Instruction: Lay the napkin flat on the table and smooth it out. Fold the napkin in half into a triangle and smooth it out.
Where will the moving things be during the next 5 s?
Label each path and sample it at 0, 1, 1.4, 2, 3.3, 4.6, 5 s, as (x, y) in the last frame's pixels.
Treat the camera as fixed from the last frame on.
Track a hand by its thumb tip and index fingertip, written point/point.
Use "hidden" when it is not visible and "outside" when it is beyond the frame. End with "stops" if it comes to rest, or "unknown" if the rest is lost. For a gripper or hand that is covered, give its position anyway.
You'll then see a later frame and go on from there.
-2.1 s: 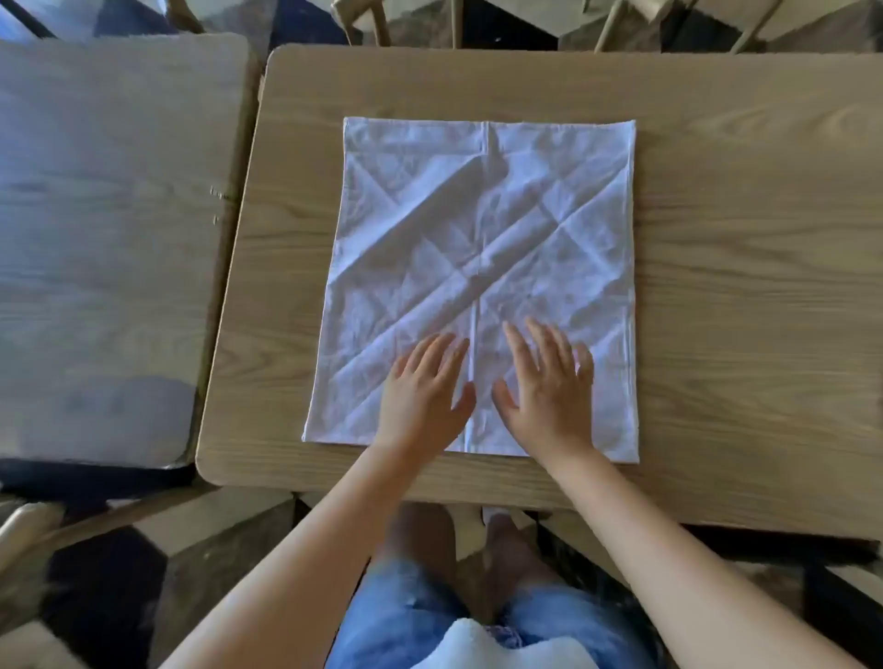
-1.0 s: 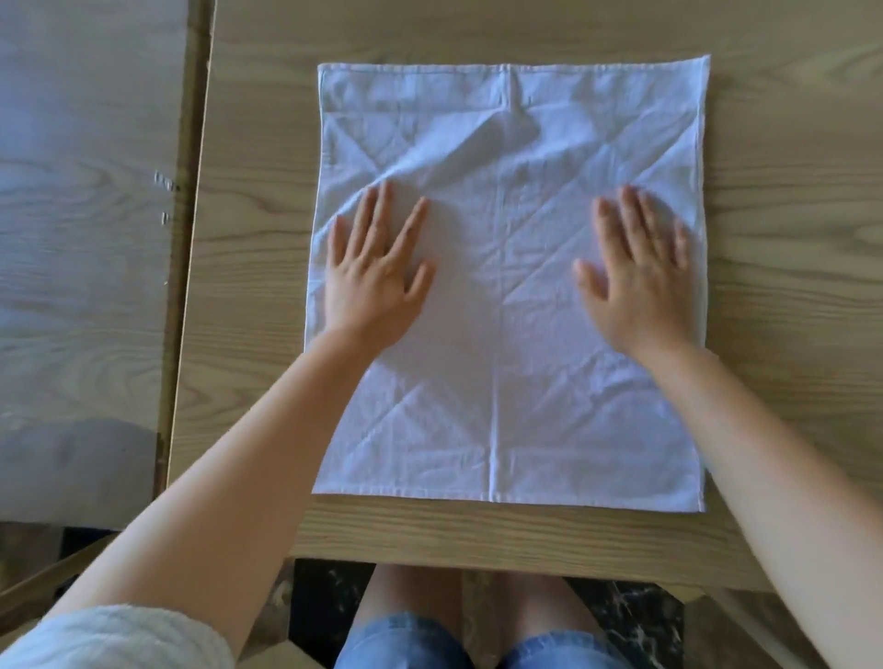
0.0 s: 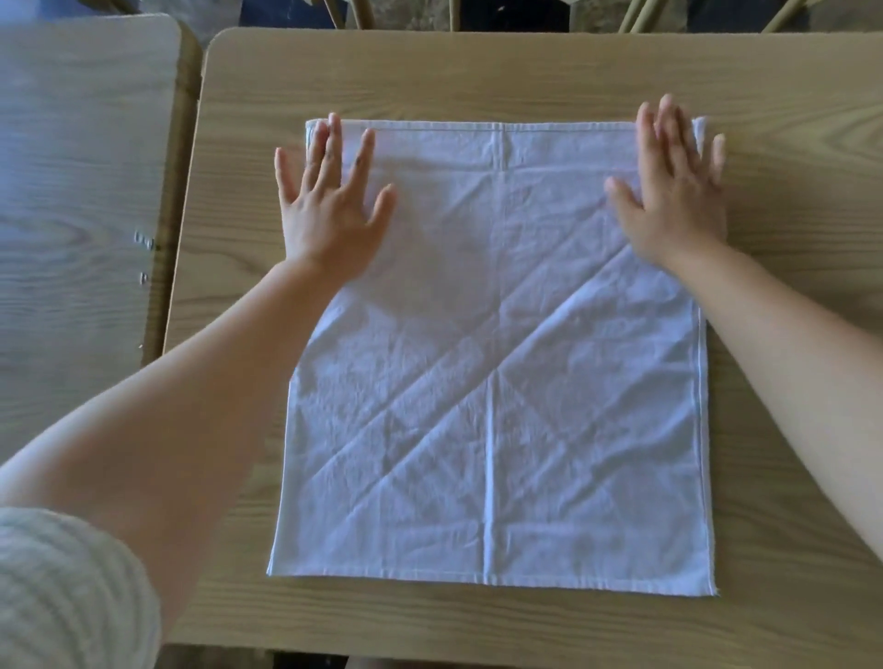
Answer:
white cloth napkin: (497, 345) (497, 345) (489, 343) (423, 304) (402, 280) (402, 280) (393, 292)
left hand: (388, 184)/(367, 125) (660, 614)/(634, 524) (588, 555)/(578, 512) (336, 328)/(337, 336) (405, 251)/(390, 188) (447, 346)/(417, 293) (349, 458)/(305, 411)
right hand: (615, 178)/(651, 109) (708, 585)/(689, 562) (692, 472)/(675, 469) (371, 182)/(371, 181) (419, 252)/(432, 201) (522, 258)/(535, 187) (428, 336)/(424, 269)

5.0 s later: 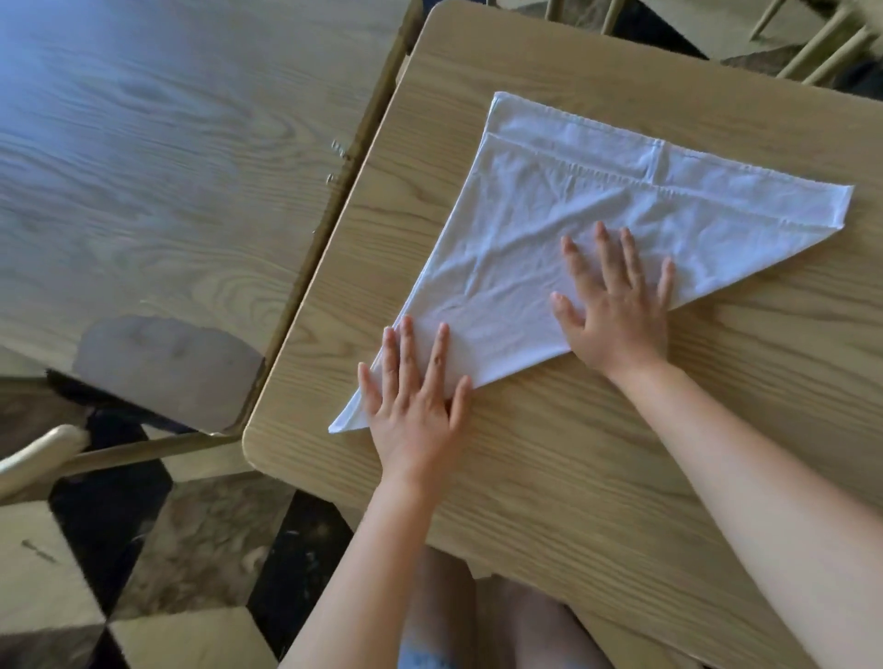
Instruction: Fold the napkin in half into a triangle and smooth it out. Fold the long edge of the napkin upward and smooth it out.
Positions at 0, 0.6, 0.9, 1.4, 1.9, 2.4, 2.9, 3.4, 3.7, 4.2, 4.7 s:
white cloth napkin: (552, 241) (557, 289) (574, 302) (574, 302) (559, 302) (546, 334) (550, 337) (547, 334) (547, 334) (579, 362) (624, 429)
left hand: (461, 374)/(436, 323) (463, 500)/(426, 438) (529, 370)/(507, 301) (587, 216)/(593, 158) (564, 219)/(576, 160) (526, 226)/(552, 217) (557, 258)/(554, 207) (635, 277)/(639, 231) (572, 257)/(567, 200) (614, 249)/(573, 188) (709, 365)/(740, 293)
right hand: (556, 295)/(567, 238) (560, 357)/(569, 297) (603, 327)/(619, 266) (748, 269)/(789, 220) (747, 269)/(776, 229) (804, 309)/(773, 278) (770, 293)/(761, 265) (660, 264)/(674, 220) (754, 274)/(786, 231) (806, 375)/(861, 347) (823, 597)/outside

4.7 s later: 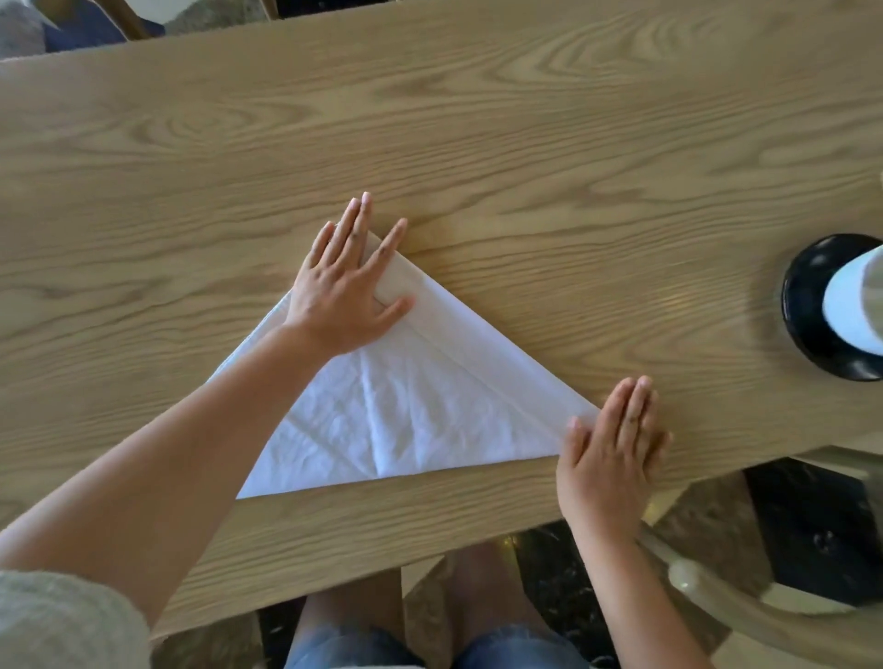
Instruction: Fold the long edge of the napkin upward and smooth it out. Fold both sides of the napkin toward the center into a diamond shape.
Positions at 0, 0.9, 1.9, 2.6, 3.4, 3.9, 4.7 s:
white cloth napkin: (386, 386) (385, 390) (315, 381) (317, 382) stops
left hand: (408, 294)/(397, 219) (391, 303)/(368, 247) (352, 286)/(310, 226) (359, 298)/(357, 247) (377, 282)/(372, 232) (381, 283)/(371, 234) (266, 443)/(225, 394)
right hand: (581, 418)/(630, 386) (619, 427)/(623, 407) (347, 231)/(351, 246) (342, 210)/(368, 212) (399, 317)/(413, 258) (383, 398)/(401, 340) (395, 424)/(410, 362)

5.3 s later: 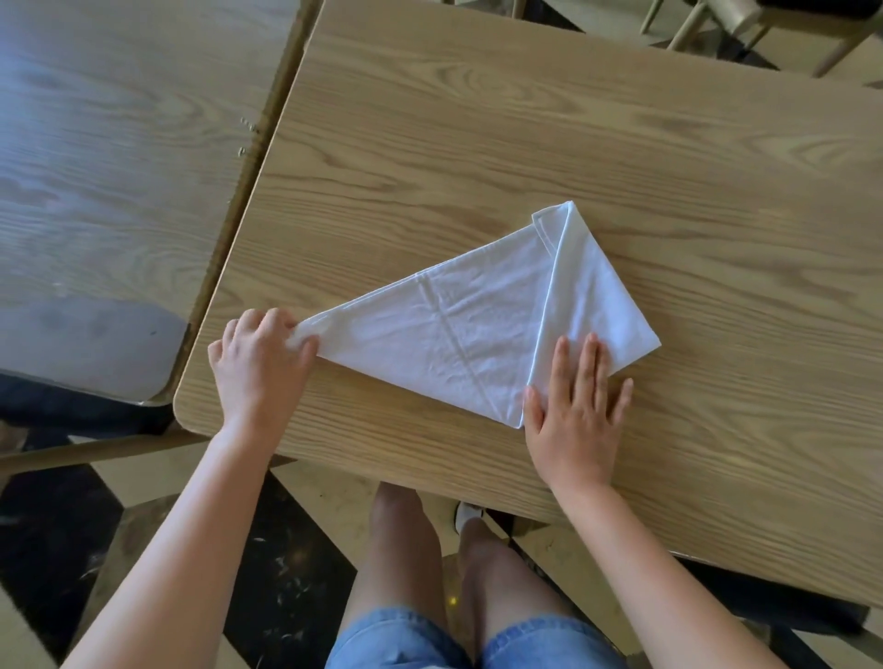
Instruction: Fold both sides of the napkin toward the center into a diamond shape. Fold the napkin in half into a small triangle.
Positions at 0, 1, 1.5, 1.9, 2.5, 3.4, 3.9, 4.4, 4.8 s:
white cloth napkin: (504, 317) (539, 316) (534, 316) (534, 316) (534, 316) (540, 321) (594, 198) (576, 272) (564, 283)
left hand: (306, 341)/(291, 326) (489, 259)/(495, 242) (509, 303)/(500, 260) (491, 308)/(486, 253) (490, 455)/(537, 401) (491, 256)/(497, 248) (519, 163)/(528, 155) (488, 282)/(504, 261) (557, 362)/(562, 277)
right hand: (533, 385)/(568, 342) (559, 223)/(555, 225) (539, 230)/(529, 192) (534, 244)/(530, 201) (533, 244)/(528, 198) (600, 273)/(608, 273) (666, 177)/(672, 165) (619, 329)/(620, 297) (562, 324)/(576, 268)

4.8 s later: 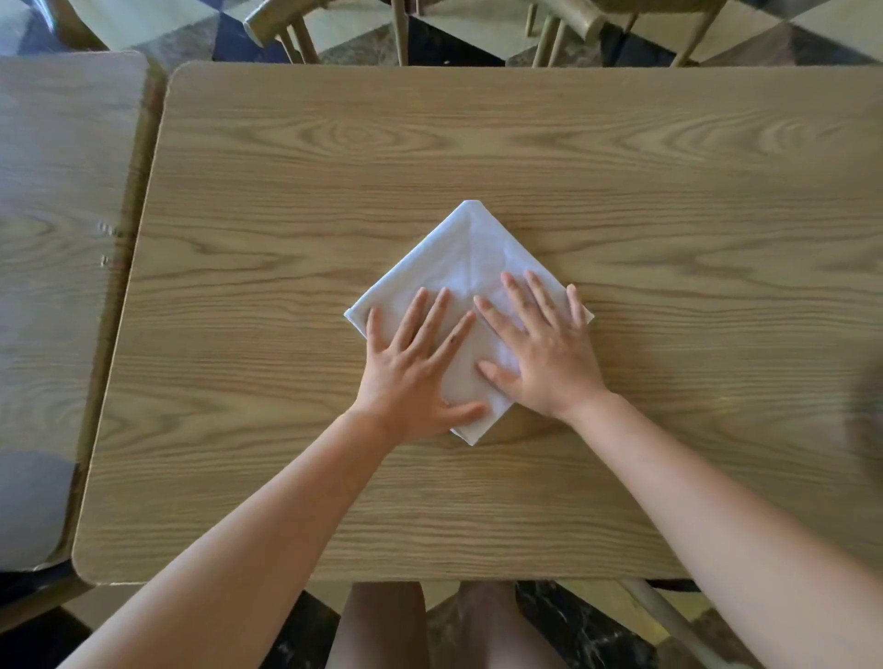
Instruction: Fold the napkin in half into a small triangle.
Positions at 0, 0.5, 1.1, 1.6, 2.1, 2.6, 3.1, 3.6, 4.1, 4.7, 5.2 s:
white cloth napkin: (470, 320) (474, 410) (474, 410) (474, 408) (474, 395) (474, 363) stops
left hand: (481, 404)/(468, 314) (487, 514)/(478, 411) (431, 497)/(440, 448) (401, 444)/(430, 449) (416, 427)/(415, 424) (417, 373)/(412, 374) (410, 349)/(408, 351) (469, 356)/(472, 309) (437, 402)/(424, 344) (453, 294)/(473, 328) (463, 286)/(471, 323)
right hand: (478, 363)/(481, 300) (479, 468)/(484, 387) (516, 503)/(512, 468) (537, 442)/(515, 449) (523, 437)/(522, 426) (530, 363)/(535, 361) (529, 349)/(543, 351) (490, 351)/(494, 308) (521, 387)/(519, 337) (554, 393)/(598, 370) (571, 386)/(587, 381)

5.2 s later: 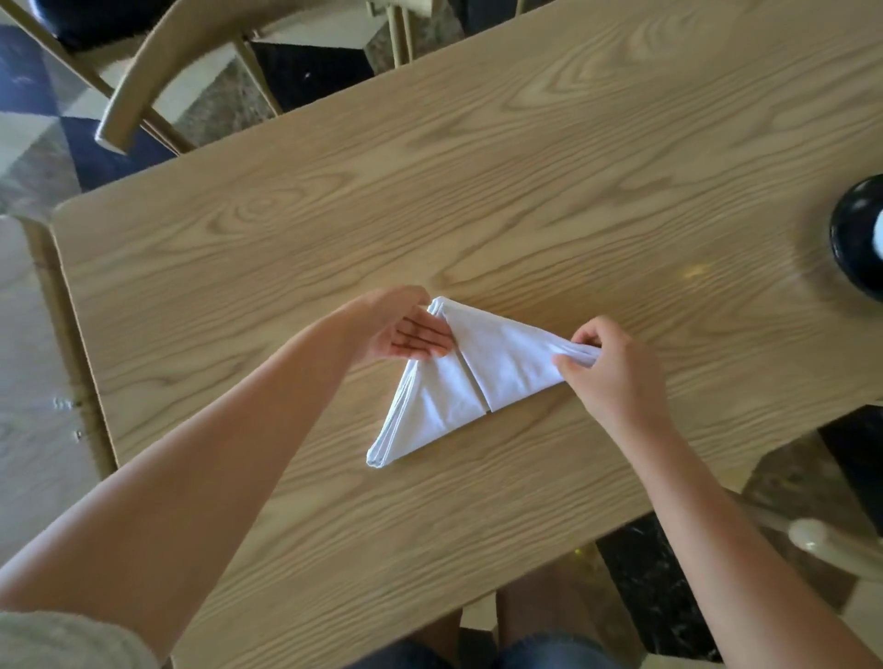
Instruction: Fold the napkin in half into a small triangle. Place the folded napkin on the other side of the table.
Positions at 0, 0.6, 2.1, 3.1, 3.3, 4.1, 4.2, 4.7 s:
white cloth napkin: (469, 372) (435, 389) (429, 391) (429, 391) (432, 392) (439, 387) (442, 386) (493, 413)
left hand: (429, 309)/(451, 339) (448, 301)/(434, 335) (419, 441)/(412, 389) (403, 468)/(404, 441) (395, 395)/(392, 377) (430, 389)/(436, 369) (440, 388)/(443, 363) (475, 416)/(479, 383)
right hand: (564, 356)/(576, 346) (479, 395)/(477, 393) (423, 377)/(409, 325) (433, 410)/(415, 342) (438, 412)/(429, 354) (456, 386)/(487, 337) (470, 382)/(481, 363) (539, 410)/(542, 403)

